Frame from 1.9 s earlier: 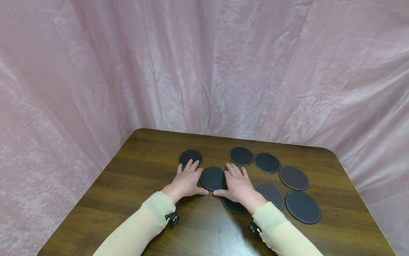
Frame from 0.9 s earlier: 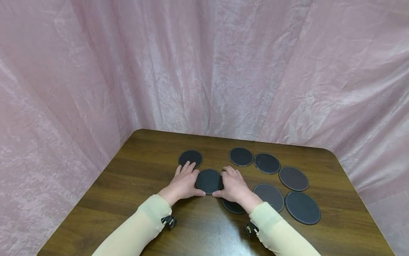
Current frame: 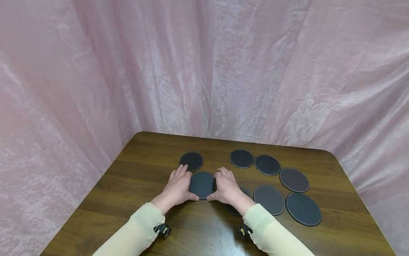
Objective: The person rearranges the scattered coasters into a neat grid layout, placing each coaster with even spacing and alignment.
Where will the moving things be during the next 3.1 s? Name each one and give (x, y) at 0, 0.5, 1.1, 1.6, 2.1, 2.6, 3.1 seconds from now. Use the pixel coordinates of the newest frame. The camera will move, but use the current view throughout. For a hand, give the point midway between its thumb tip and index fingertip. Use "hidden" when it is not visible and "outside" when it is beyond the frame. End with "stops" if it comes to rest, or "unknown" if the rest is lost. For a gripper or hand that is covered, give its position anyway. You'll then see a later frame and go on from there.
round black coaster: (203, 185) (197, 187) (190, 189) (189, 189) (186, 187) (189, 188) (189, 188)
left hand: (193, 187) (188, 189) (185, 185) (180, 192) (178, 189) (180, 190) (180, 178)
right hand: (209, 188) (203, 189) (198, 188) (196, 191) (193, 189) (196, 190) (200, 177)

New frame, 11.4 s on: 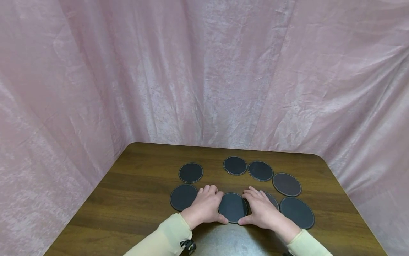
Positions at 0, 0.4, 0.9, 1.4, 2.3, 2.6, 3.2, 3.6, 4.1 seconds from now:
round black coaster: (233, 208) (233, 208) (231, 206) (220, 200) (215, 202) stops
left hand: (222, 210) (222, 209) (222, 206) (212, 200) (206, 201) (204, 200) stops
right hand: (238, 209) (238, 210) (237, 208) (226, 202) (220, 202) stops

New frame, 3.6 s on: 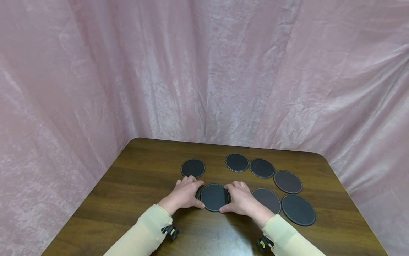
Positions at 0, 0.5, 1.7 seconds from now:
left hand: (202, 195) (204, 193) (222, 169)
right hand: (221, 199) (221, 197) (242, 171)

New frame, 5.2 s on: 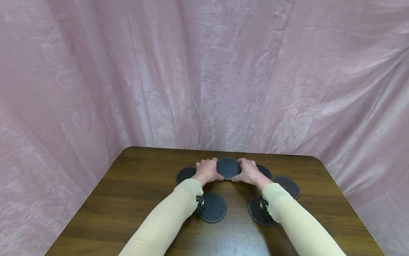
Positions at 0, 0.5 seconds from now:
round black coaster: (228, 169) (220, 172)

